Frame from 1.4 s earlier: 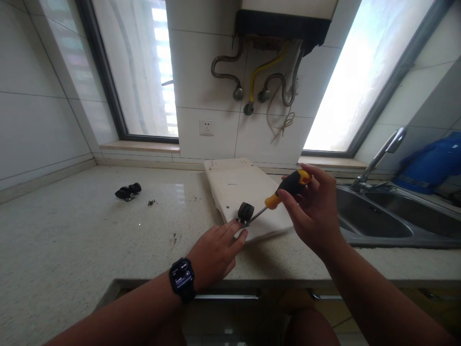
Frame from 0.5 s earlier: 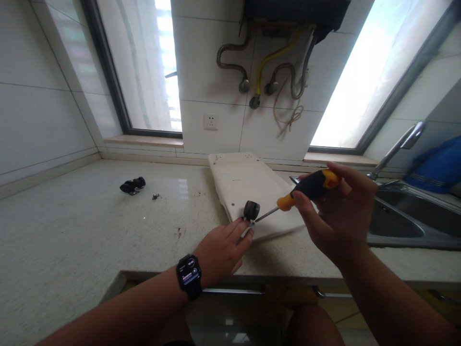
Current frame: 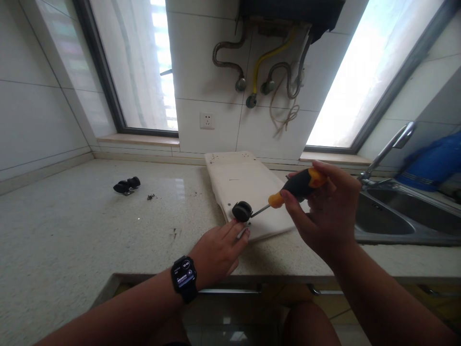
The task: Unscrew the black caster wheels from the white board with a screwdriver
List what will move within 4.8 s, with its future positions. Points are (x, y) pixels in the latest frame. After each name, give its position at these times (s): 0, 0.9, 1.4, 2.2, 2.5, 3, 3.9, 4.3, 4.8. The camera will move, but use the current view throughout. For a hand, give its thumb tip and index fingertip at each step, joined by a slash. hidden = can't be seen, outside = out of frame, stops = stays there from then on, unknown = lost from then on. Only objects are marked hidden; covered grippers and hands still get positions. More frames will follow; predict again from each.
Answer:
yellow and black screwdriver: (287, 194) (274, 191) (273, 197) (272, 205) (272, 209) (273, 212) (277, 213) (272, 215) (279, 216)
black caster wheel: (242, 211) (242, 212) (242, 213) (244, 218) (244, 218) stops
right hand: (283, 198)/(310, 165) (267, 188)/(287, 161) (267, 200)/(285, 170) (271, 203)/(275, 176) (273, 206)/(275, 182) (276, 212)/(269, 190) (274, 207)/(278, 188) (277, 218)/(275, 193) (275, 208)/(298, 207)

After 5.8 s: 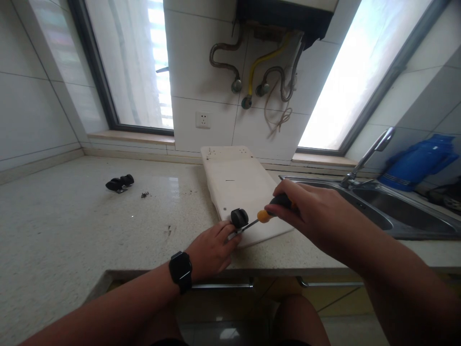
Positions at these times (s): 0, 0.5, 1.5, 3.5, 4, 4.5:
right hand: (269, 207)/(278, 206) (265, 201)/(288, 201) (278, 218)/(275, 215) unknown

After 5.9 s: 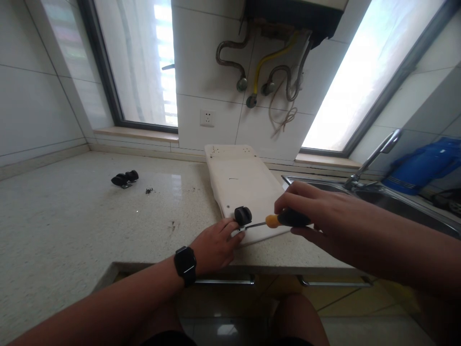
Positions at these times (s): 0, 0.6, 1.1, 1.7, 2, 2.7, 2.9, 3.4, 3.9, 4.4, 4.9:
right hand: (291, 226)/(280, 215) (292, 225)/(281, 214) (288, 218)/(285, 211) (291, 219)/(284, 209) (284, 210)/(300, 214) (288, 218)/(297, 218) (291, 226)/(288, 215) (292, 220)/(297, 218) (287, 215)/(302, 218) (295, 213)/(300, 216) (295, 215)/(290, 210)

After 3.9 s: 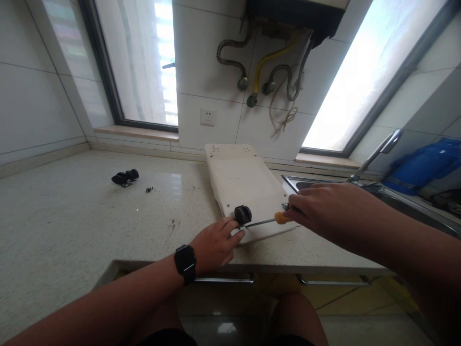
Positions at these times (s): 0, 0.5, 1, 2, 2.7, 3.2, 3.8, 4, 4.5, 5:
yellow and black screwdriver: (284, 217) (286, 215) (286, 214) (296, 216) (299, 230) (283, 208) (271, 185) (269, 188) (269, 192) (265, 194)
black caster wheel: (243, 214) (243, 214) (243, 215) (243, 215) (240, 217) (240, 218) (241, 218) (241, 218) (246, 224) (246, 224)
small dark screw: hidden (246, 228) (246, 228) (246, 228) (246, 228) (246, 228) (242, 231) (240, 231) (183, 177) (141, 189)
left hand: (231, 248)/(244, 232) (231, 248)/(244, 233) (231, 248)/(244, 232) (231, 248)/(245, 233) (235, 248)/(249, 232) (246, 248)/(251, 233) (242, 234)/(242, 233) (241, 233)/(240, 233) (183, 179)/(182, 177) (141, 190)/(141, 189)
right hand: (287, 214)/(302, 217) (295, 212)/(300, 215) (295, 214)/(290, 209) (307, 215)/(303, 213) (304, 236)/(301, 233) (286, 213)/(285, 211) (273, 188)/(271, 188) (273, 191)/(270, 191) (272, 196)/(271, 194) (268, 198)/(268, 195)

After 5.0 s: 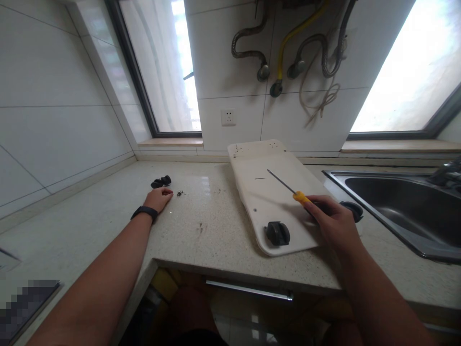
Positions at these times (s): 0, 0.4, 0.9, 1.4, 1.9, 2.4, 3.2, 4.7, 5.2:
yellow and black screwdriver: (300, 197) (298, 198) (300, 198) (293, 201) (290, 202) (296, 173) (268, 192) (245, 193) (247, 193)
white board: (280, 191) (280, 191) (280, 191) (283, 191) (278, 197) (275, 196) (278, 196) (276, 199) (278, 200)
black caster wheel: (277, 234) (277, 234) (277, 234) (264, 234) (243, 231) (234, 224) stops
left hand: (172, 195)/(172, 194) (175, 195)/(176, 191) (181, 176)/(183, 174) (277, 249)/(266, 223) (243, 243)/(252, 222) (233, 235)/(243, 216) (232, 234)/(241, 214) (231, 236)/(241, 212) (240, 230)/(242, 208)
right hand: (304, 203)/(304, 199) (303, 204)/(303, 200) (305, 203)/(305, 200) (299, 203)/(296, 206) (294, 216)/(301, 208) (302, 154)/(309, 142) (263, 189)/(273, 167) (239, 204)/(241, 175) (244, 201)/(243, 174)

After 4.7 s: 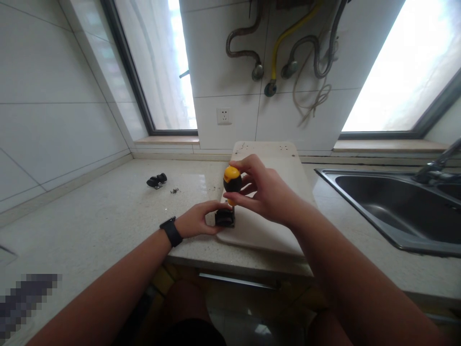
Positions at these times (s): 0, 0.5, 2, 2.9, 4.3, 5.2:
yellow and black screwdriver: (231, 188) (233, 189) (236, 167) (226, 160) (214, 145) (206, 158)
white board: (266, 195) (267, 196) (270, 200) (270, 217) (265, 196) (272, 198)
black caster wheel: (225, 218) (225, 218) (226, 206) (213, 206) (214, 185) (210, 197)
left hand: (222, 230)/(232, 207) (230, 223)/(233, 204) (233, 214)/(232, 197) (213, 214)/(223, 200) (219, 168)/(225, 166) (218, 182)/(219, 182)
right hand: (225, 199)/(228, 172) (230, 196)/(230, 171) (230, 162)/(234, 139) (216, 154)/(220, 141) (207, 139)/(215, 127) (200, 157)/(199, 140)

